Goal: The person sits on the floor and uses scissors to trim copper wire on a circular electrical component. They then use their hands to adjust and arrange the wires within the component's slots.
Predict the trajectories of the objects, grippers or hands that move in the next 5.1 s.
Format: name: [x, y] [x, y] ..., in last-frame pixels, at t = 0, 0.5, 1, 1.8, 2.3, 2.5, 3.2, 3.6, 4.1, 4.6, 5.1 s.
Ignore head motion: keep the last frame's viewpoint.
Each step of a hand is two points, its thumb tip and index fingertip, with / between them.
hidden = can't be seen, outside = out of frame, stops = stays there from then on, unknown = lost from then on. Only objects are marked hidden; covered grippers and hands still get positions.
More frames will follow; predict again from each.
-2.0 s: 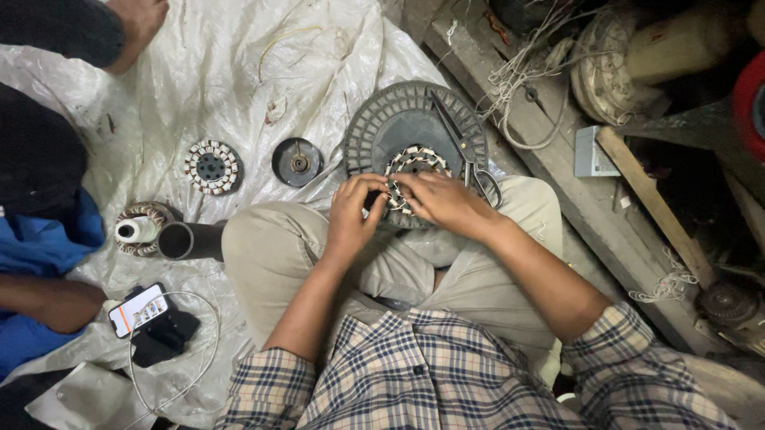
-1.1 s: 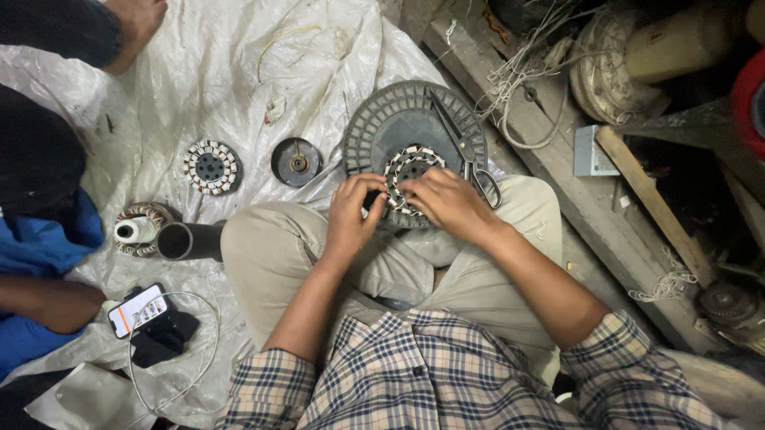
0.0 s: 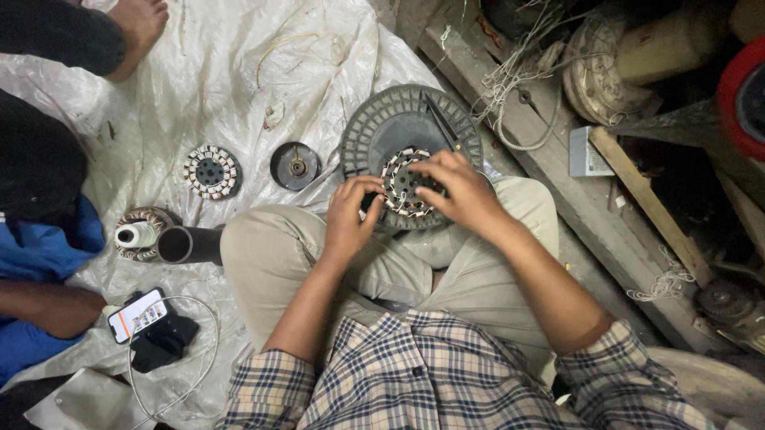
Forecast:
left hand: [382, 198]/[378, 190] [401, 210]/[397, 193] [384, 191]/[382, 186] [389, 207]/[386, 198] [400, 205]/[395, 202] [405, 205]/[395, 202] [389, 201]/[377, 195] [397, 200]/[386, 193] [395, 198]/[380, 187] stops
right hand: [419, 191]/[412, 168] [424, 180]/[423, 180] [411, 207]/[412, 200] [411, 189]/[411, 180] [418, 213]/[420, 205] [416, 214]/[418, 208] [406, 200]/[404, 192] [409, 207]/[411, 200] stops

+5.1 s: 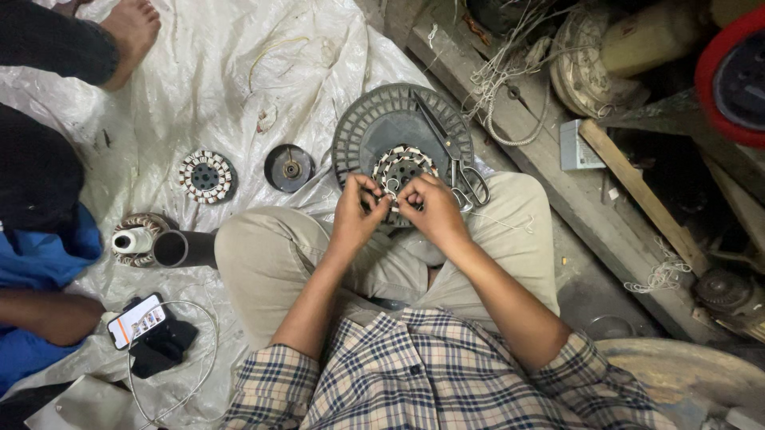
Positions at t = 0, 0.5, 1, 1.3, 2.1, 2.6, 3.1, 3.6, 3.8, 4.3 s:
white binding string: [392, 190] [392, 187] [391, 186] [392, 187] [395, 194] [395, 196] [394, 198] [392, 201] [396, 205] [386, 211]
right hand: [401, 203]/[404, 199] [403, 195]/[403, 190] [395, 204]/[401, 198] [394, 200]/[402, 196] [399, 209]/[407, 203] [399, 210]/[407, 208] [398, 210]/[398, 193] [393, 213]/[401, 208] [399, 222]/[404, 214] [377, 251]/[386, 244]

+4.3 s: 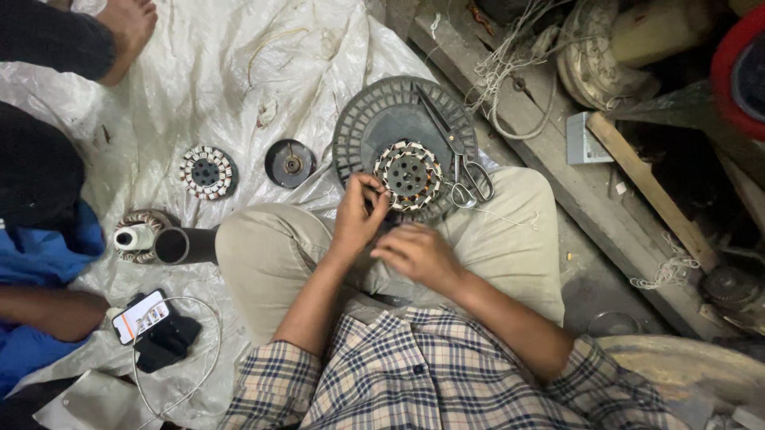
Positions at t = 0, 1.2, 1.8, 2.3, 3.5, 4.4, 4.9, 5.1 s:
white binding string: [386, 209] [396, 197] [392, 204] [393, 207] [392, 193] [393, 209] [395, 210] [390, 199]
left hand: [387, 194]/[376, 185] [403, 206]/[391, 184] [386, 225]/[388, 219] [382, 209]/[378, 204] [390, 199]/[383, 204] [380, 190]/[381, 180] stops
right hand: [377, 250]/[386, 243] [403, 192]/[405, 182] [406, 196]/[405, 188] [402, 202]/[404, 194] [406, 195]/[403, 185] [402, 207]/[399, 196] [403, 197]/[403, 190] [400, 199]/[401, 192]

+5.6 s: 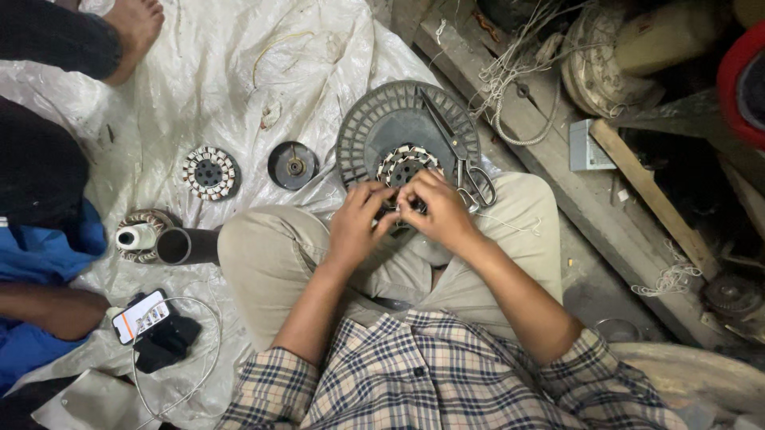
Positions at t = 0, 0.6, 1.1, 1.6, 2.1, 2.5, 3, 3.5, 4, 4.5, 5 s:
white binding string: [397, 208] [390, 204] [395, 209] [397, 208] [388, 207] [397, 210] [403, 214] [393, 208] [380, 198] [397, 213] [391, 223]
left hand: [397, 213]/[390, 192] [383, 210]/[377, 214] [368, 269]/[350, 269] [389, 211]/[386, 196] [381, 197]/[377, 192] [393, 212]/[391, 200] [401, 225]/[389, 221] [390, 208]/[386, 194] [374, 198]/[373, 194] [398, 233]/[394, 231] [395, 241]/[385, 249]
right hand: [403, 203]/[406, 197] [406, 200]/[408, 193] [403, 202]/[404, 194] [406, 205]/[407, 197] [399, 207]/[395, 194] [402, 215]/[413, 216] [404, 200]/[405, 191] [403, 203]/[404, 196] [397, 205]/[397, 194] [408, 194]/[414, 207] [390, 197]/[398, 196]

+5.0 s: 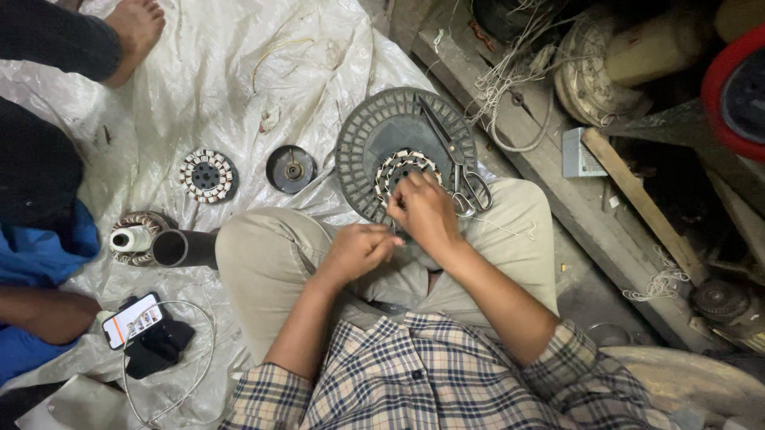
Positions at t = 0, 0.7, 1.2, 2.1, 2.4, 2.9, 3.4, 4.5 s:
white binding string: [394, 225] [390, 206] [391, 214] [361, 194] [388, 189] [388, 193] [391, 199] [341, 181]
left hand: [398, 242]/[388, 250] [388, 213]/[384, 191] [403, 243]/[379, 249] [341, 188]/[329, 182] [383, 203]/[376, 185] [381, 191]/[372, 183] [389, 203]/[380, 184] [299, 194]/[326, 215]
right hand: [394, 199]/[402, 197] [392, 203]/[391, 173] [406, 193]/[408, 186] [402, 184]/[404, 170] [395, 194]/[393, 180] [397, 198]/[395, 182] [398, 196]/[404, 192] [409, 263]/[414, 256]

